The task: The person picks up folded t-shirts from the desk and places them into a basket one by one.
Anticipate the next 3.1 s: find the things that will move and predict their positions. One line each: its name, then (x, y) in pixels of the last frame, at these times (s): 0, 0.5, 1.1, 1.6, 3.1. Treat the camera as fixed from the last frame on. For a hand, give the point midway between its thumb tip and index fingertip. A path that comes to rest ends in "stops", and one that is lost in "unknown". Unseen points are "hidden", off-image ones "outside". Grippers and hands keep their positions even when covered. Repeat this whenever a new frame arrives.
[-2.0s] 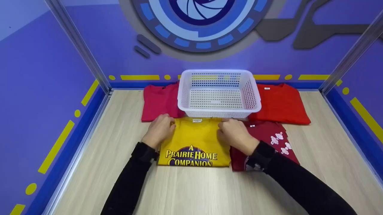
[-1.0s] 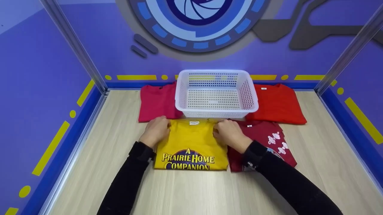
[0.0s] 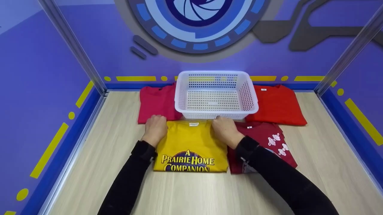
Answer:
yellow printed t-shirt: (191, 146) (191, 147) (191, 145) (195, 126) (216, 95)
left hand: (167, 127) (169, 129) (167, 123) (165, 112) (189, 75)
right hand: (217, 128) (216, 128) (220, 125) (231, 113) (249, 73)

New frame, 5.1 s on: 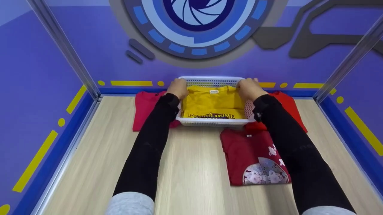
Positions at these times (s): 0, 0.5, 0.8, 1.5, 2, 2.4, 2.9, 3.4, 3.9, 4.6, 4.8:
yellow printed t-shirt: (214, 104) (213, 102) (213, 103) (220, 110) stops
dark red t-shirt with rabbit print: (254, 156) (254, 156) (254, 156) (254, 156) (259, 157) (256, 157) (245, 156) (228, 156) (218, 156) stops
left hand: (189, 94) (188, 89) (190, 88) (218, 110) (235, 152) (239, 154) (228, 152) (212, 151) (202, 152) (196, 137) (192, 136)
right hand: (240, 94) (241, 87) (241, 91) (243, 105) (269, 140) (270, 146) (260, 148) (244, 146) (236, 149) (245, 132) (244, 133)

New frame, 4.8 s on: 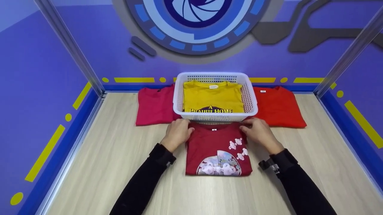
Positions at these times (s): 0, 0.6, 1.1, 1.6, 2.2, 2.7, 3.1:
dark red t-shirt with rabbit print: (218, 149) (217, 149) (218, 149) (218, 148) (217, 140) (218, 120) (219, 113)
left hand: (193, 130) (193, 131) (195, 127) (193, 130) (194, 121) (194, 109) (193, 98)
right hand: (243, 127) (241, 128) (241, 127) (240, 127) (248, 121) (253, 110) (256, 97)

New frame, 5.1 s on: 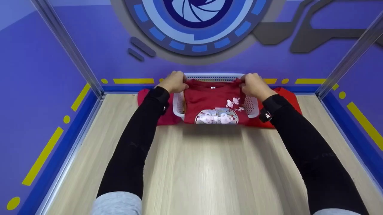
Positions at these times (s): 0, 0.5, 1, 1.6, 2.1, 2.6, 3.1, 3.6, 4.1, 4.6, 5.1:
left hand: (190, 88) (190, 91) (190, 93) (191, 88) (191, 85) (192, 84) (192, 85) (203, 105) (208, 116) (221, 126) (228, 142)
right hand: (242, 88) (241, 91) (241, 93) (242, 87) (242, 84) (241, 83) (241, 85) (234, 107) (230, 115) (231, 130) (253, 134)

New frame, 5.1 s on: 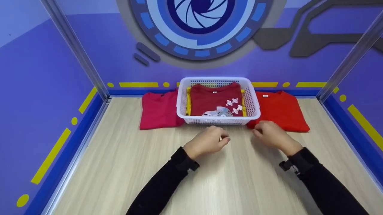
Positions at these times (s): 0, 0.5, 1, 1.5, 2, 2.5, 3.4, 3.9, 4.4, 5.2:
bright red t-shirt: (281, 111) (270, 110) (272, 114) (273, 121) (274, 129) (273, 135) (264, 153) (252, 155) (234, 153) (232, 150)
left hand: (230, 143) (235, 150) (234, 151) (251, 148) (261, 135) (259, 146) (247, 166) (236, 167) (220, 164) (208, 149)
right hand: (255, 136) (277, 112) (277, 117) (277, 124) (279, 130) (276, 138) (260, 158) (248, 158) (232, 156) (243, 144)

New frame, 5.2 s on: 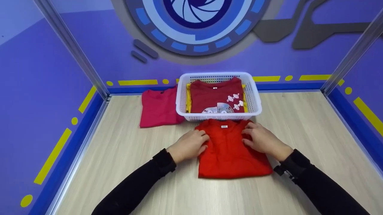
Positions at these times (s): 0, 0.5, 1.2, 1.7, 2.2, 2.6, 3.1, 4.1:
bright red t-shirt: (230, 149) (230, 150) (230, 152) (230, 151) (230, 152) (229, 151) (227, 149) (222, 117)
left hand: (209, 146) (206, 146) (201, 131) (204, 133) (205, 131) (207, 128) (204, 125) (195, 108)
right hand: (244, 140) (248, 142) (254, 129) (250, 129) (248, 127) (250, 126) (254, 125) (259, 104)

